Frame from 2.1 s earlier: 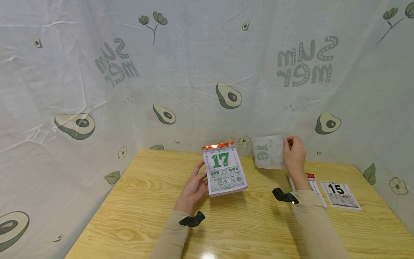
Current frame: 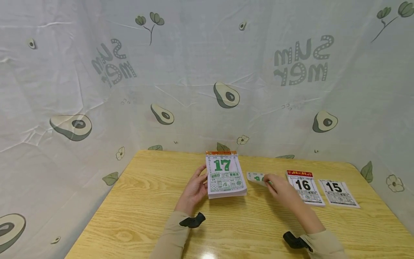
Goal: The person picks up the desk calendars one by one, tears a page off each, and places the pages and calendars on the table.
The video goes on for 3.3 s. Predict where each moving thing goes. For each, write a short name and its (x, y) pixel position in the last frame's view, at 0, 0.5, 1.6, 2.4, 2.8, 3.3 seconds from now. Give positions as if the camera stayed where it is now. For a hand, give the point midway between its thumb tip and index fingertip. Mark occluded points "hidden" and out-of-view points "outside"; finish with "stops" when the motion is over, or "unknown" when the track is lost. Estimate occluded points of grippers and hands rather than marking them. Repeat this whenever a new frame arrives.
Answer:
tear-off calendar with green 17: (225, 174) (226, 176) (230, 179) (231, 181) stops
thin calendar page with green 16: (258, 179) (263, 184) (267, 187) stops
left hand: (211, 167) (213, 170) (217, 171) (220, 172) (219, 172) (218, 174)
right hand: (268, 183) (265, 195) (262, 202) stops

